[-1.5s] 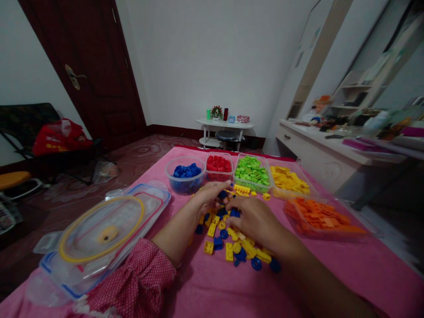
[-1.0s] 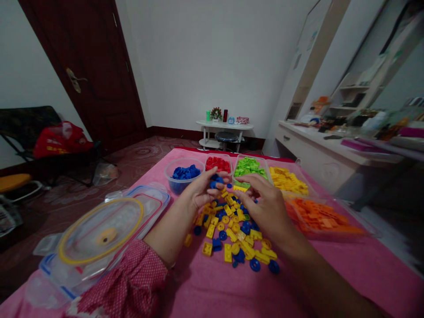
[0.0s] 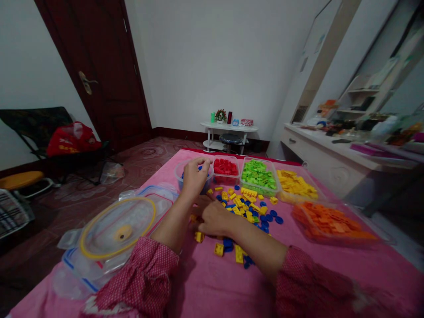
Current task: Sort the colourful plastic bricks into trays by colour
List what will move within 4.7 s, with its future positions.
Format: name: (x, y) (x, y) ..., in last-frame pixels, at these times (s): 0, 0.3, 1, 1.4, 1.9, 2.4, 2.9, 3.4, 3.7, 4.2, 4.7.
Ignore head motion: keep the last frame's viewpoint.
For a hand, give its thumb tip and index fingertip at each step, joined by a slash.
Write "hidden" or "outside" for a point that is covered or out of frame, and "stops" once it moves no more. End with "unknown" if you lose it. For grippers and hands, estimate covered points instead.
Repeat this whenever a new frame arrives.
pile of yellow and blue bricks: (238, 216) (237, 237) (241, 230) (242, 228) (244, 230) (244, 228) (244, 232) (238, 228) (235, 229) (235, 229) (234, 221)
left hand: (208, 161)/(212, 162) (207, 162)/(212, 163) (222, 171)/(227, 174) (229, 191)/(234, 187) (226, 192)/(231, 189) (232, 195)/(234, 190) (235, 201)/(238, 198) (232, 192)/(234, 199) (225, 185)/(227, 190) (231, 190)/(228, 199) (227, 184)/(229, 190)
right hand: (194, 228)/(191, 214) (214, 209)/(228, 216) (235, 184)/(239, 191) (239, 186)/(239, 189) (245, 183)/(249, 192) (267, 203)/(265, 201) (268, 243)/(266, 210) (252, 217)/(255, 199) (240, 198)/(238, 192) (242, 199)/(236, 199) (227, 235)/(219, 222)

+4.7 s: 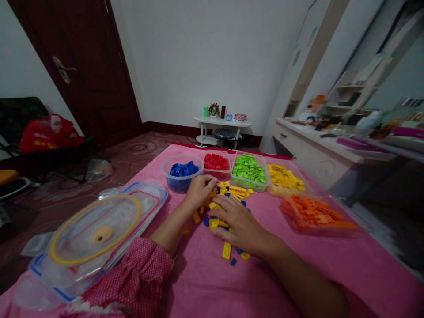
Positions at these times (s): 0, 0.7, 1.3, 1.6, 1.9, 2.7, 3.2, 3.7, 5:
pile of yellow and blue bricks: (223, 216) (233, 224) (238, 219) stops
small blue brick: hidden (270, 196) (270, 196) hidden hidden hidden (265, 212) hidden hidden
left hand: (216, 180)/(219, 185) (221, 190)/(222, 193) (221, 191)/(222, 192) (220, 192)/(223, 192) (220, 192)/(222, 192) (221, 188)/(223, 189) (224, 207)/(233, 198) (225, 207)/(232, 201) (207, 157)/(208, 159)
right hand: (214, 231)/(207, 218) (229, 209)/(223, 203) (281, 168)/(281, 159) (270, 191)/(269, 194) (265, 198)/(264, 199) (258, 215)/(249, 211) (269, 209)/(263, 210) (254, 218)/(245, 211) (253, 192)/(248, 186)

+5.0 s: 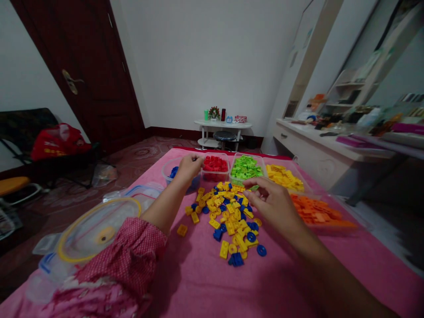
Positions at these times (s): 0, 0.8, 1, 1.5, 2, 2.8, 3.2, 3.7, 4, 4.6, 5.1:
pile of yellow and blue bricks: (229, 216) (229, 216) (229, 216) (229, 216) (229, 216) (229, 216) (229, 216) (223, 209) (227, 207) (223, 216) (223, 218)
handful of blue bricks: hidden hidden hidden (216, 237) (228, 222) hidden hidden hidden hidden hidden hidden
left hand: (204, 160)/(206, 162) (226, 200)/(235, 198) (223, 200)/(232, 195) (221, 200)/(227, 195) (222, 198)/(226, 197) unknown
right hand: (248, 193)/(243, 187) (248, 211)/(237, 201) (246, 209)/(238, 201) (216, 240)/(209, 241) (226, 227)/(218, 224) (238, 197)/(234, 195) (242, 211)/(233, 205) (267, 229)/(262, 224) (263, 226)/(255, 221) (229, 229)/(221, 217) (236, 207)/(231, 204)

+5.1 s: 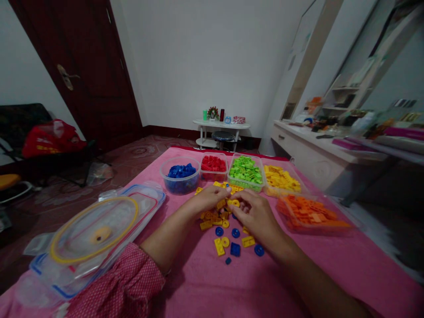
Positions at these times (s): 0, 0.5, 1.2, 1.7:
left hand: (234, 189)/(234, 203) (240, 193)/(241, 203) (243, 194)/(248, 192) (227, 193)/(233, 191)
right hand: (234, 206)/(230, 203) (234, 203)/(235, 199) (251, 191)/(244, 190) (286, 152)/(282, 156)

